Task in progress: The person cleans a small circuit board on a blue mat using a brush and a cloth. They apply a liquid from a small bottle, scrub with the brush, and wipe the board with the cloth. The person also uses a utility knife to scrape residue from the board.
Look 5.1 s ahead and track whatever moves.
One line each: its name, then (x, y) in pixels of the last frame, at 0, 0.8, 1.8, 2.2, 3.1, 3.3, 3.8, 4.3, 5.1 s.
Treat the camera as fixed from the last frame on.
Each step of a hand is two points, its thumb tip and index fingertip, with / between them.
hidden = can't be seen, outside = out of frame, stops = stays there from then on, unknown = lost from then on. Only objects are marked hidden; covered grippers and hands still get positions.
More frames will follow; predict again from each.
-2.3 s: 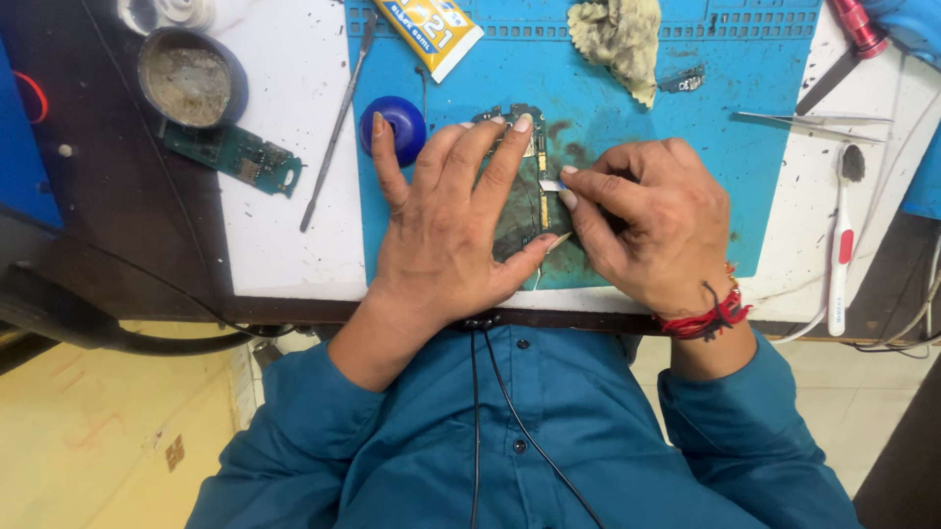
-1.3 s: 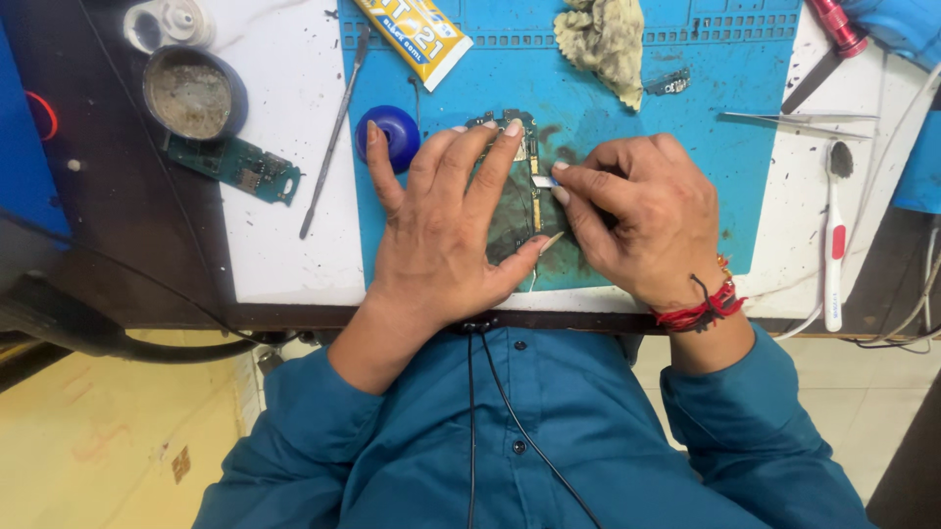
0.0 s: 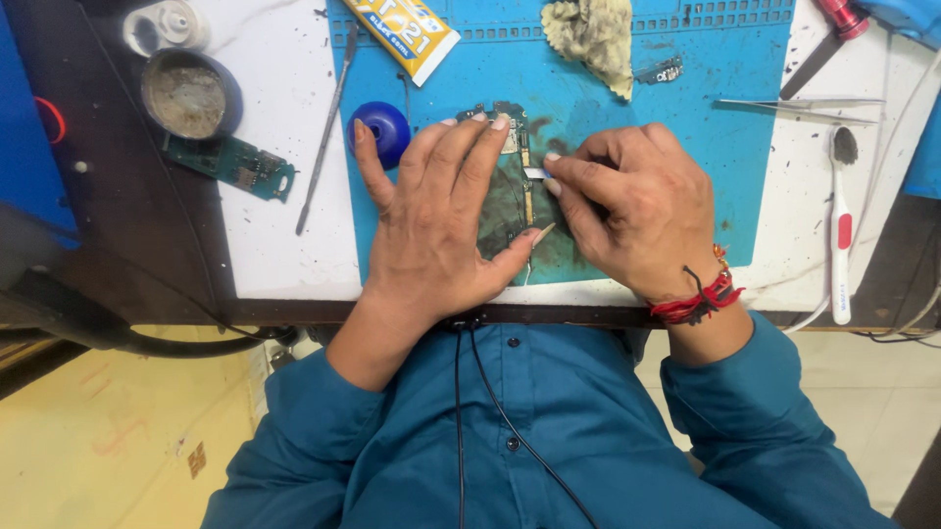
blue utility knife: (543, 173) (542, 172) (543, 174) (539, 167) (530, 215) (515, 225) (549, 152) (541, 158) (538, 165)
left hand: (538, 237)/(497, 124) (539, 236)/(498, 123) (538, 238)/(495, 125) (538, 235)/(494, 124) (521, 233)/(517, 202) (514, 230)/(502, 228) (531, 223)/(489, 145) (536, 228)/(504, 143) (537, 229)/(504, 140)
right hand: (560, 182)/(551, 165) (557, 182)/(551, 160) (555, 177)/(550, 155) (554, 174)/(546, 153) (545, 220)/(531, 197) (542, 229)/(527, 215) (563, 162)/(560, 147) (554, 166)/(553, 150) (555, 175)/(551, 161)

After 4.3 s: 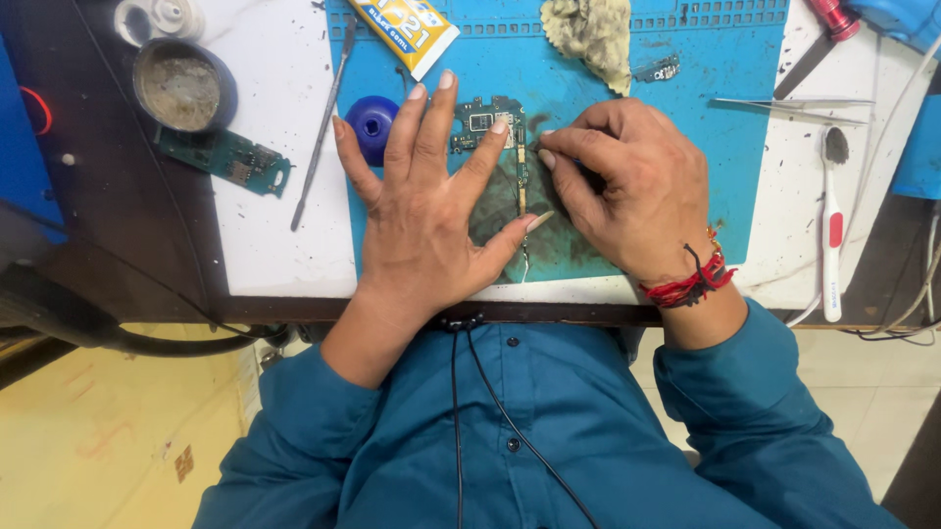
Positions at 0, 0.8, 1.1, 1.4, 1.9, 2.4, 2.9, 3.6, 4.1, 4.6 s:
blue utility knife: (538, 148) (535, 156) (534, 155) (534, 157) (535, 160) (533, 160) (530, 164) (530, 166) (530, 175) (534, 179)
right hand: (551, 157)/(551, 140) (552, 166)/(549, 151) (550, 164)/(548, 151) (550, 164)/(547, 154) (552, 167)/(548, 156) (549, 165)/(546, 155) (547, 167)/(541, 155) (546, 174)/(540, 158) (545, 180)/(538, 167) (547, 184)/(543, 174)

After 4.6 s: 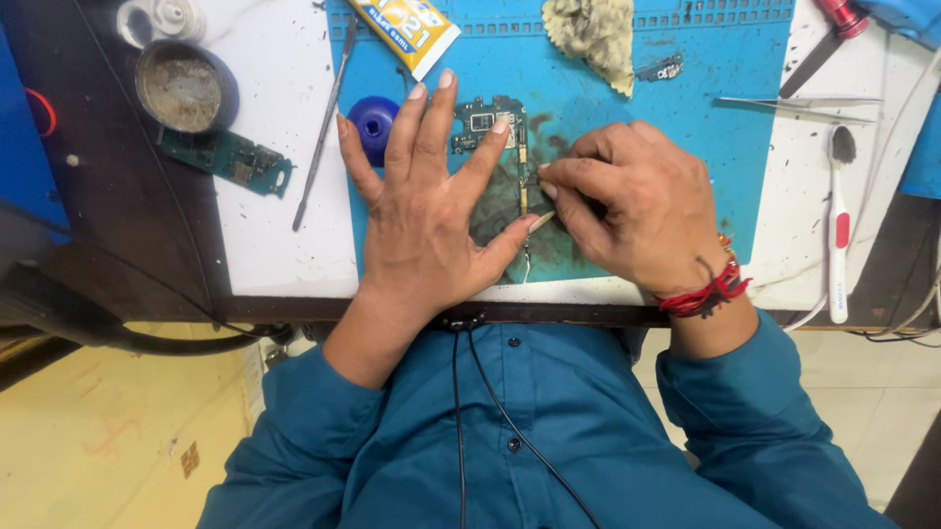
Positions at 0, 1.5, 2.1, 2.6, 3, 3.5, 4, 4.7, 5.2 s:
blue utility knife: (538, 179) (538, 180) (534, 184) (538, 183) (537, 183) (538, 188) (537, 186) (535, 198) (535, 203)
left hand: (534, 221)/(502, 134) (535, 220)/(501, 132) (536, 220)/(501, 132) (535, 221)/(502, 131) (541, 230)/(502, 132) (542, 241)/(504, 130) stops
right hand: (551, 185)/(547, 175) (552, 182)/(550, 174) (552, 191)/(543, 178) (552, 187)/(548, 177) (552, 189)/(546, 178) (554, 194)/(548, 183) (554, 194)/(548, 183) (551, 202)/(547, 192) (551, 212)/(550, 202)

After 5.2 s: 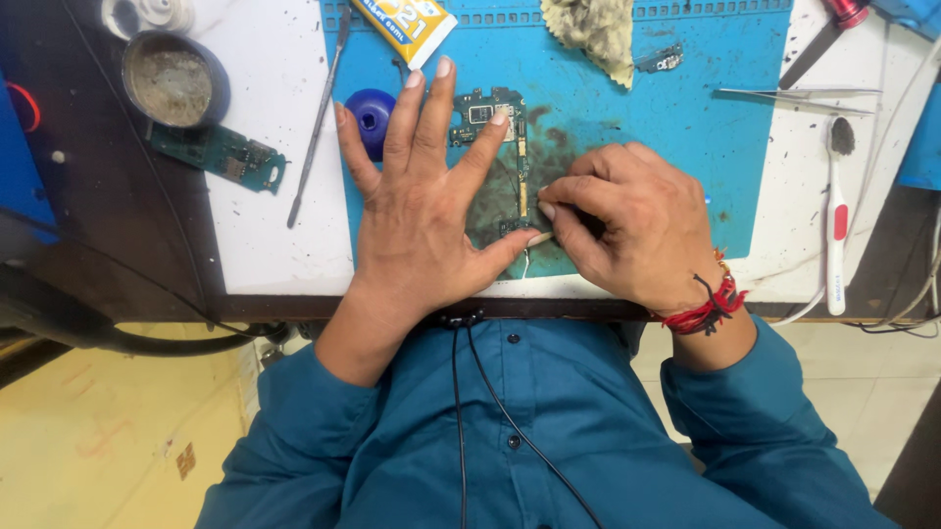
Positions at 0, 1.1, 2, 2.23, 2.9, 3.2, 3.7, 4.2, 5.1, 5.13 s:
green L-shaped phone circuit board: (513, 135) (503, 134) (516, 115) (514, 114) (514, 114) (514, 112) (516, 113) (515, 114) (528, 111) (529, 111)
blue utility knife: (537, 200) (572, 226) (534, 146) (533, 147) (531, 149) (529, 150) (530, 152) (535, 156) (640, 125) (640, 125)
left hand: (543, 239)/(501, 125) (521, 241)/(483, 250) (508, 211)/(512, 178) (508, 211)/(509, 178) (506, 210)/(507, 177) (506, 210)/(509, 179) (506, 211)/(508, 177) (507, 210)/(508, 178) (496, 210)/(510, 178) (495, 210)/(510, 178)
right hand: (552, 209)/(552, 199) (584, 236)/(585, 219) (546, 153)/(546, 145) (552, 157)/(547, 145) (545, 157)/(547, 149) (543, 159)/(543, 150) (543, 159)/(544, 151) (550, 163)/(549, 158) (560, 168)/(539, 132) (555, 177)/(530, 137)

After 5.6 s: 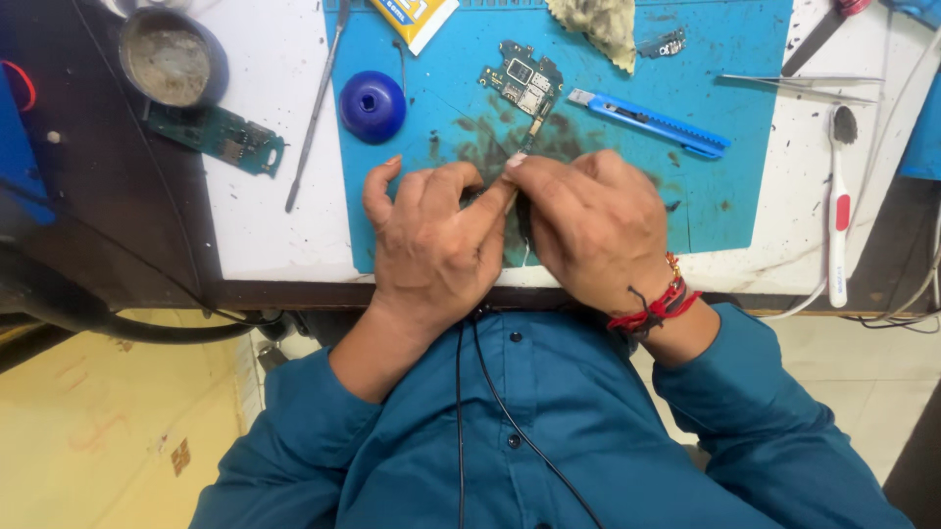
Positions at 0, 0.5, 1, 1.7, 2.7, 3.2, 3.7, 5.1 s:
blue utility knife: (650, 123) (650, 123) (650, 123) (650, 123) (650, 123) (650, 123) (593, 123) (530, 162)
stained yellowish cloth: (597, 21) (598, 29) (548, 164) (526, 137) (523, 133) (763, 8) (752, 21) (752, 21)
left hand: (497, 207)/(510, 177) (499, 209)/(514, 178) (495, 214)/(511, 179) (495, 202)/(509, 171) (500, 203)/(512, 172) (499, 205)/(514, 173) (486, 199)/(494, 158) (485, 203)/(497, 166)
right hand: (539, 195)/(514, 162) (612, 51)/(633, 28) (552, 177)/(560, 164) (541, 176)/(525, 141) (544, 164)/(524, 137) (746, 58)/(779, 5) (605, 136)/(601, 119) (540, 173)/(535, 150)

